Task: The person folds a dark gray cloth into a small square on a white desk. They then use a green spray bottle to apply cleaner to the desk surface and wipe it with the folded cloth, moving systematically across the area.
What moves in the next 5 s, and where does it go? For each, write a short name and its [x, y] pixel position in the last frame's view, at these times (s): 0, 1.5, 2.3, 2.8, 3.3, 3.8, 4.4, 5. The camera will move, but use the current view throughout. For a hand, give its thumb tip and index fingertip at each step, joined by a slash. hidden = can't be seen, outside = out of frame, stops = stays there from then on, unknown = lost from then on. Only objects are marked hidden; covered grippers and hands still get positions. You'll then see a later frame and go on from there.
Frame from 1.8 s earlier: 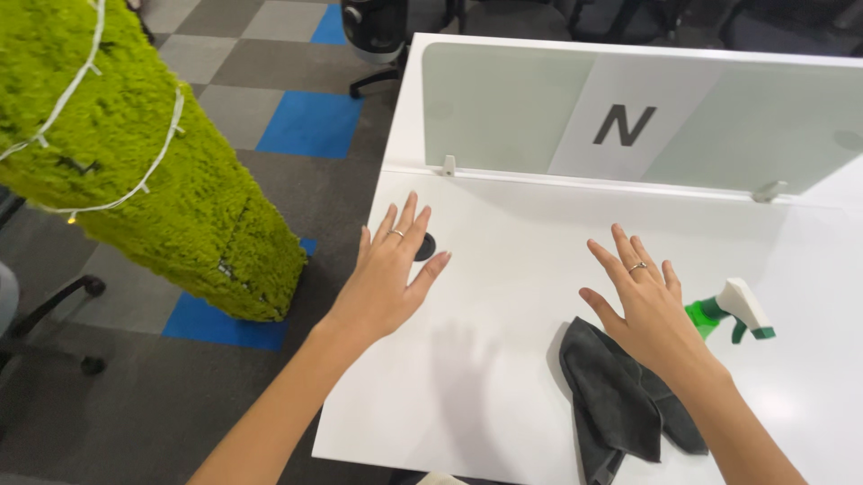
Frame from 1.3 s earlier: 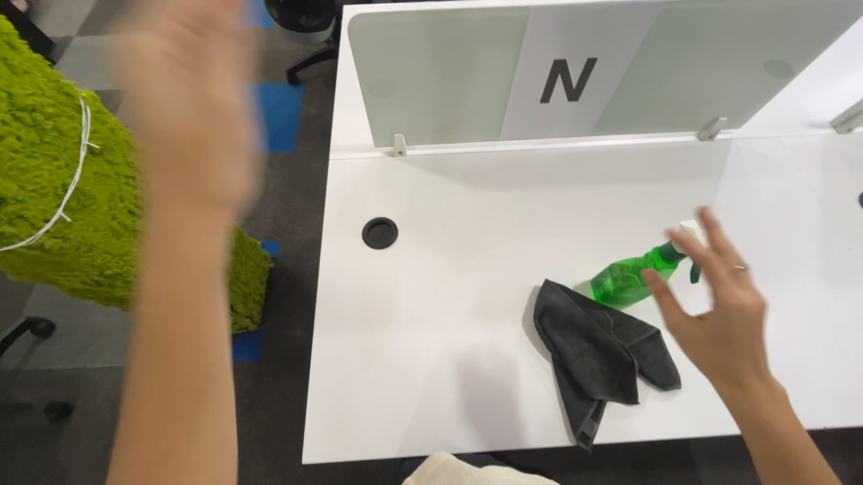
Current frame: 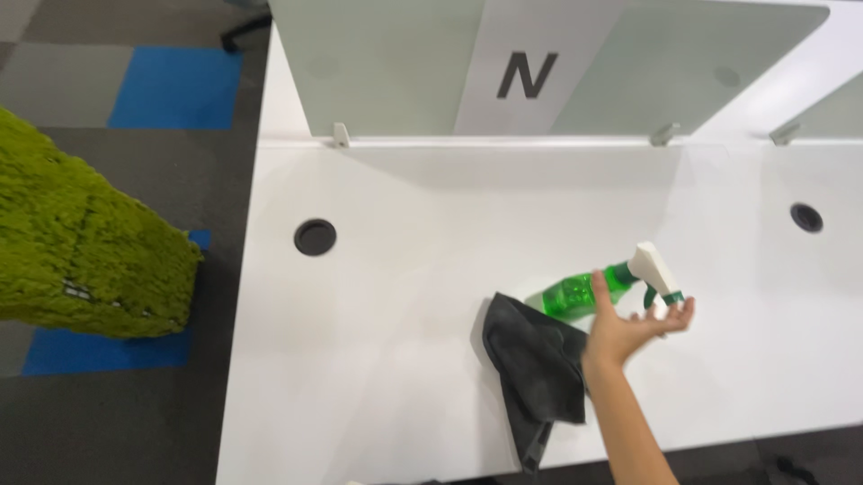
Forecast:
green spray bottle: [596, 290] [658, 276] [651, 322] [635, 326] [599, 319] [424, 289] [374, 260] [406, 388]
left hand: [244, 40]/[219, 13] [410, 263]/[385, 233] [510, 283]/[497, 256] [383, 293]/[363, 278] [249, 304]/[230, 296] [262, 300]/[255, 291] [274, 299]/[271, 297] [267, 295]/[264, 291]
right hand: [596, 276]/[690, 296] [631, 314]/[676, 296] [609, 341]/[630, 327] [609, 338]/[641, 325] [585, 336]/[596, 304] [413, 281]/[408, 256] [374, 237]/[376, 228] [382, 367]/[387, 363]

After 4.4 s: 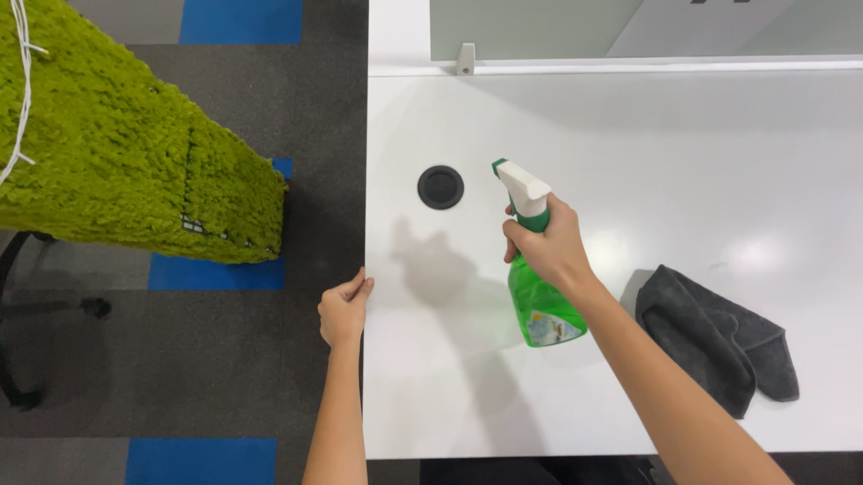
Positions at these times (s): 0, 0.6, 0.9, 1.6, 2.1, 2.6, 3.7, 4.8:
dark gray cloth: [712, 337] [712, 337] [712, 337] [712, 337] [712, 337] [712, 337] [691, 342] [620, 339]
green spray bottle: [542, 276] [569, 417] [615, 421] [699, 475] [859, 398] outside outside outside
left hand: [370, 279]/[365, 275] [363, 274]/[357, 269] [359, 272]/[353, 267] [348, 270]/[342, 267] [417, 258]/[400, 237] [553, 254]/[539, 230] [672, 365]/[684, 355] [487, 309]/[471, 313]
right hand: [510, 227]/[509, 212] [515, 373]/[516, 365] [568, 367]/[556, 339] [628, 402]/[632, 400] [818, 348]/[828, 322] outside [746, 351]/[747, 344] [639, 420]/[646, 397]

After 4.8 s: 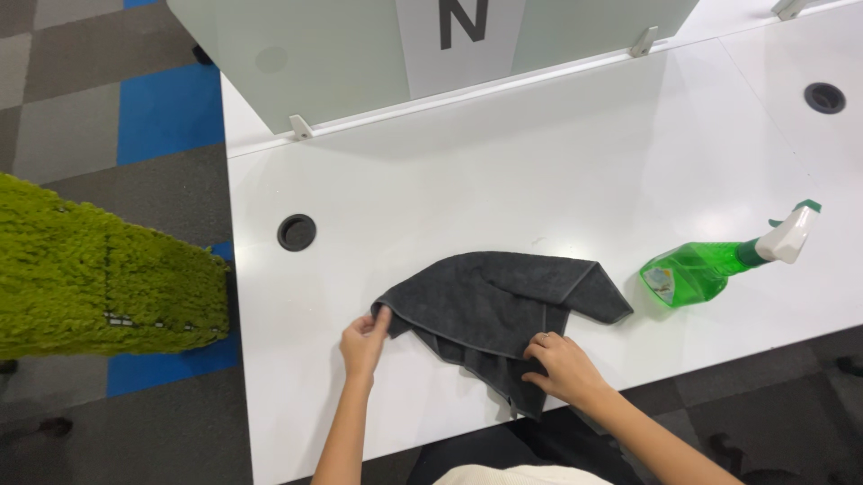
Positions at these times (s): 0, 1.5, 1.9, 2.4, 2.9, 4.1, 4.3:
dark gray cloth: [492, 310] [559, 291] [488, 203] [478, 225] [482, 229] [426, 232] [420, 232]
left hand: [388, 313]/[380, 321] [241, 283]/[217, 264] [321, 130]/[304, 116] [412, 315]/[398, 311] [411, 337]/[400, 337] [413, 331]/[407, 336] [397, 334]/[396, 340]
right hand: [528, 377]/[530, 356] [773, 83]/[815, 44] [614, 78]/[643, 41] [595, 277]/[605, 259] [607, 287]/[613, 269] [443, 317]/[435, 307] [476, 285]/[476, 279]

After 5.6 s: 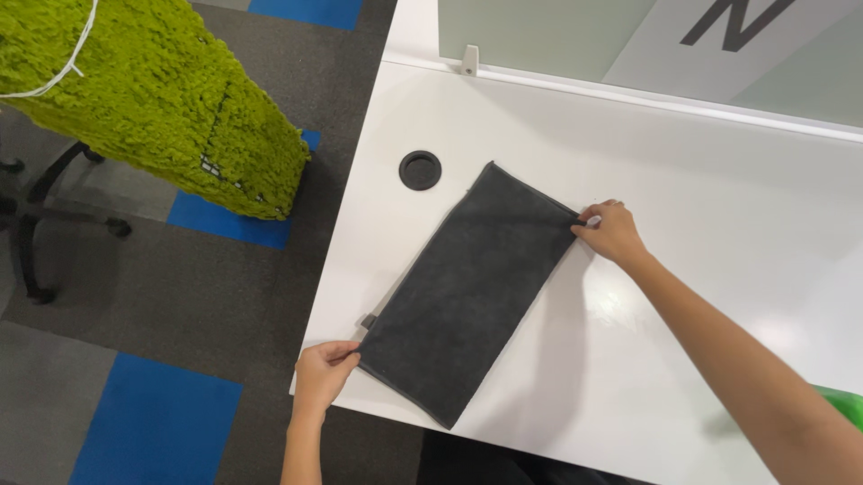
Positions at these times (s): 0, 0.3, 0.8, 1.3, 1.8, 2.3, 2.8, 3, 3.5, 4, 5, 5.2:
dark gray cloth: [468, 294] [467, 298] [469, 303] [573, 221] [565, 302] [567, 301] [572, 303] [575, 303] [561, 309] [645, 290] [614, 290] [589, 328]
left hand: [355, 356]/[355, 345] [365, 359]/[361, 352] [366, 354]/[361, 349] [368, 275]/[365, 266] [447, 359]/[452, 352] [537, 318]/[524, 277] [567, 312]/[562, 275] [567, 311]/[556, 274] [604, 284]/[598, 256] [727, 226]/[723, 211] [532, 366]/[557, 364] [511, 417]/[529, 418]
right hand: [573, 229]/[581, 219] [526, 203]/[533, 175] [501, 207]/[500, 196] [693, 170]/[697, 156] [716, 343]/[713, 332] [662, 322]/[701, 303] [673, 307]/[697, 301] [687, 303]/[682, 300] [701, 290]/[680, 282] [761, 271]/[737, 246] [667, 421]/[653, 404] [631, 459]/[616, 447]

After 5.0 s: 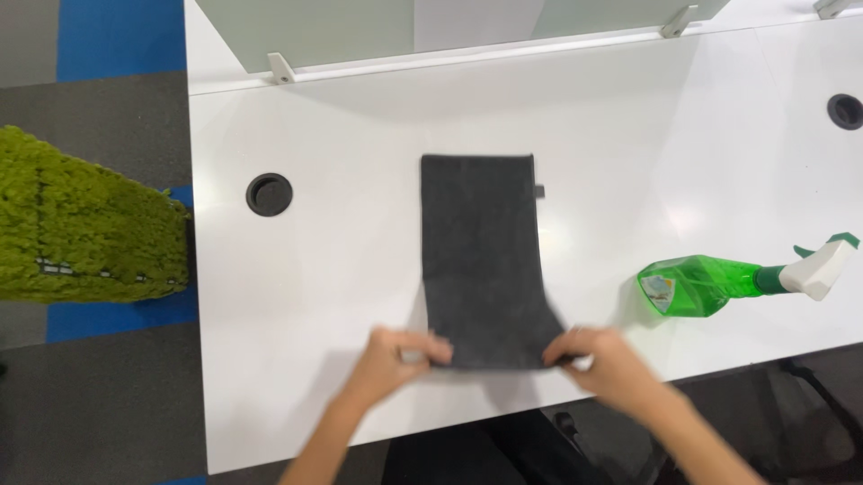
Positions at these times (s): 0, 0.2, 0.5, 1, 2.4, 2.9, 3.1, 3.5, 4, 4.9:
dark gray cloth: [483, 263] [484, 302] [485, 276] [484, 262] [469, 234] [481, 229] [486, 230] [481, 219] [476, 237] [488, 246]
left hand: [429, 364]/[449, 354] [437, 416]/[452, 410] [441, 375]/[455, 364] [456, 254]/[447, 272] [593, 403]/[587, 369] [589, 406]/[586, 385] [569, 391]/[568, 378] [475, 349]/[461, 355] [431, 284]/[414, 270] [509, 241]/[487, 212]
right hand: [564, 366]/[547, 355] [554, 409]/[538, 403] [554, 364]/[543, 354] [522, 277]/[518, 271] [454, 254]/[455, 221] [454, 283]/[463, 227] [485, 294]/[479, 262] [508, 219]/[502, 222] [499, 242]/[502, 228] [517, 350]/[506, 338]

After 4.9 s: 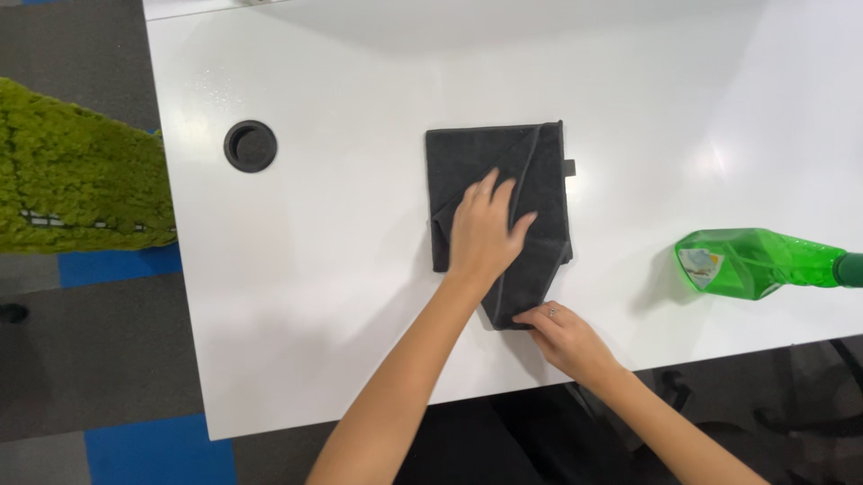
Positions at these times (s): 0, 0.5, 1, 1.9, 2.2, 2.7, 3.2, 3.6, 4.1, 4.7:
dark gray cloth: [506, 216] [489, 228] [405, 264] [406, 254] [404, 255] [396, 259] [385, 264] [382, 269] [398, 174] [422, 253]
left hand: [531, 212]/[507, 177] [387, 192]/[377, 184] [245, 360]/[252, 357] [358, 245]/[339, 213] [370, 243]/[334, 215] [359, 253]/[328, 229] [333, 387]/[311, 393] [307, 388]/[328, 396] [232, 369]/[224, 365] [337, 356]/[330, 362]
right hand: [532, 331]/[520, 319] [503, 385]/[490, 373] [497, 415]/[482, 408] [431, 337]/[422, 292] [422, 322]/[416, 278] [417, 292]/[412, 254] [423, 180]/[448, 150] [464, 131]/[466, 119] [633, 84]/[639, 73] [546, 207]/[559, 189]

